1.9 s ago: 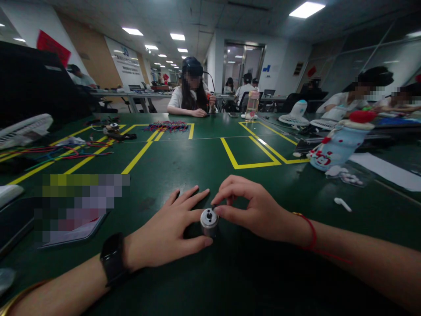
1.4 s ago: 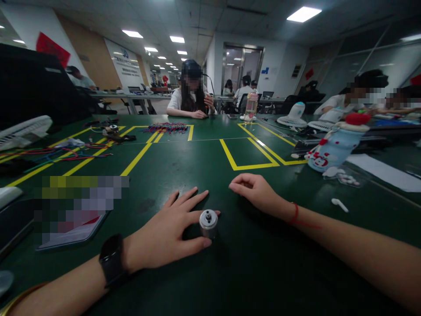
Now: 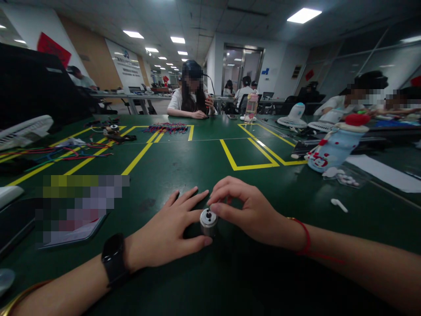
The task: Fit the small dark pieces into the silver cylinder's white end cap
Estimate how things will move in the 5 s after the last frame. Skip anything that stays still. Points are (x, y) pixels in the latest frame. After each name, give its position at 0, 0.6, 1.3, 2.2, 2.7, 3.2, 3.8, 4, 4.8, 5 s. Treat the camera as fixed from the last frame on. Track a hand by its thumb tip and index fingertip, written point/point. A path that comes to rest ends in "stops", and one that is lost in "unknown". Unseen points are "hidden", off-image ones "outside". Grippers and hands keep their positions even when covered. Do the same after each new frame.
small dark metal nut: (209, 209) (225, 228) (227, 228) (207, 213) (209, 213) (209, 213) (209, 213) (207, 214) (225, 227) (226, 227)
right hand: (214, 208)/(211, 205) (230, 232)/(225, 227) (234, 194)/(233, 195) (210, 220)/(209, 215) (215, 213)/(212, 207) (242, 171)/(240, 174) (224, 191)/(220, 193) (210, 220)/(204, 215) (231, 235)/(225, 224) (236, 186)/(235, 186)

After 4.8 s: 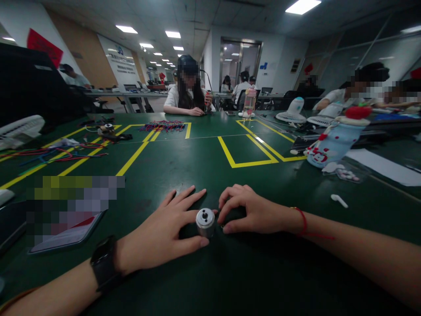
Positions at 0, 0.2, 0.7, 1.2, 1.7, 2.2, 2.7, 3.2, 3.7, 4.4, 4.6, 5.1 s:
small dark metal nut: (222, 227) (223, 227) (223, 227) (217, 220) (203, 213) (204, 214) (204, 214) (204, 214) (222, 216) (223, 227) stops
right hand: (227, 237)/(221, 225) (232, 185)/(231, 184) (239, 172)/(237, 173) (222, 226)/(219, 221) (204, 219)/(202, 213) (231, 171)/(231, 177) (241, 164)/(238, 171) (208, 227)/(203, 214) (225, 220)/(223, 216) (238, 173)/(239, 174) (239, 174)/(237, 176) (228, 231)/(223, 223)

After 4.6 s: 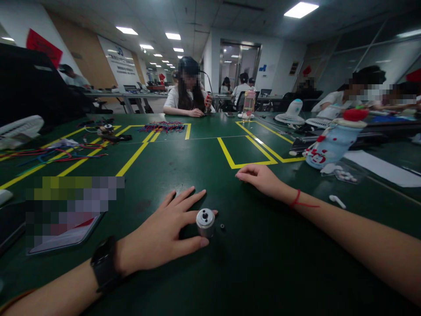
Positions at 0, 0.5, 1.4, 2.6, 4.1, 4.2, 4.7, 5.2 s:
small dark metal nut: (223, 227) (221, 226) (223, 229) (223, 229) (223, 229) (223, 229) (207, 211) (203, 214)
right hand: (238, 175)/(237, 177) (228, 231)/(223, 223) (222, 188)/(221, 187) (206, 223)/(201, 217) (230, 187)/(230, 186) (230, 189)/(229, 187) (210, 215)/(207, 209) (203, 220)/(201, 210)

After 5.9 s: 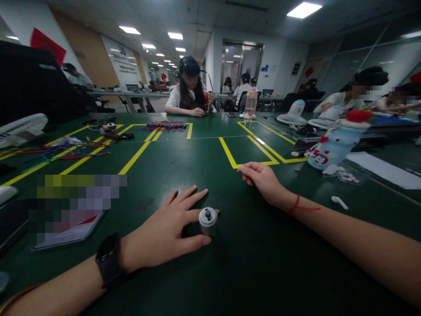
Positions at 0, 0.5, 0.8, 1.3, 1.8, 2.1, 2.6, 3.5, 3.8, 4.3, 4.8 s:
small dark metal nut: (208, 212) (208, 212) (214, 196) (224, 226) (226, 227) (226, 227) (220, 208) (209, 212) (209, 212) (209, 212) (209, 209)
right hand: (239, 168)/(238, 172) (213, 213)/(209, 209) (218, 201)/(216, 198) (230, 232)/(224, 227) (243, 168)/(242, 172) (239, 178)/(238, 180) (225, 215)/(220, 208) (226, 184)/(223, 186) (247, 159)/(245, 166) (237, 172)/(237, 177) (213, 211)/(211, 209)

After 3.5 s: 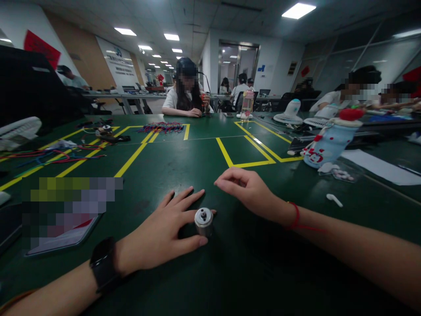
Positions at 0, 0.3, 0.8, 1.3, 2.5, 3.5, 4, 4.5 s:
small dark metal nut: (203, 213) (203, 213) (203, 213) (202, 209) (221, 225) (202, 212) stops
right hand: (218, 185)/(216, 186) (241, 160)/(240, 166) (231, 173)/(231, 177) (205, 212)/(203, 210) (237, 170)/(236, 173) (206, 217)/(202, 212) (238, 163)/(238, 167) (228, 180)/(228, 182)

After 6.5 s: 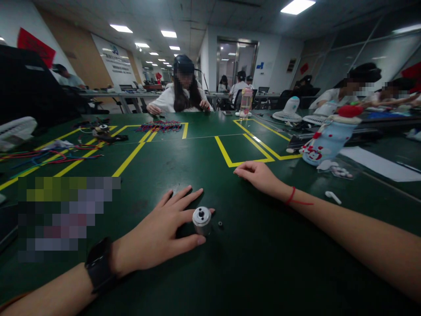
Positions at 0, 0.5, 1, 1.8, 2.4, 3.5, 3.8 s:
small dark metal nut: (220, 224) (219, 220) (200, 210) stops
right hand: (236, 172)/(234, 175) (224, 224)/(221, 219) (205, 213)/(203, 210) (250, 153)/(249, 157) (201, 217)/(197, 206) (229, 185)/(228, 182) (240, 163)/(241, 165)

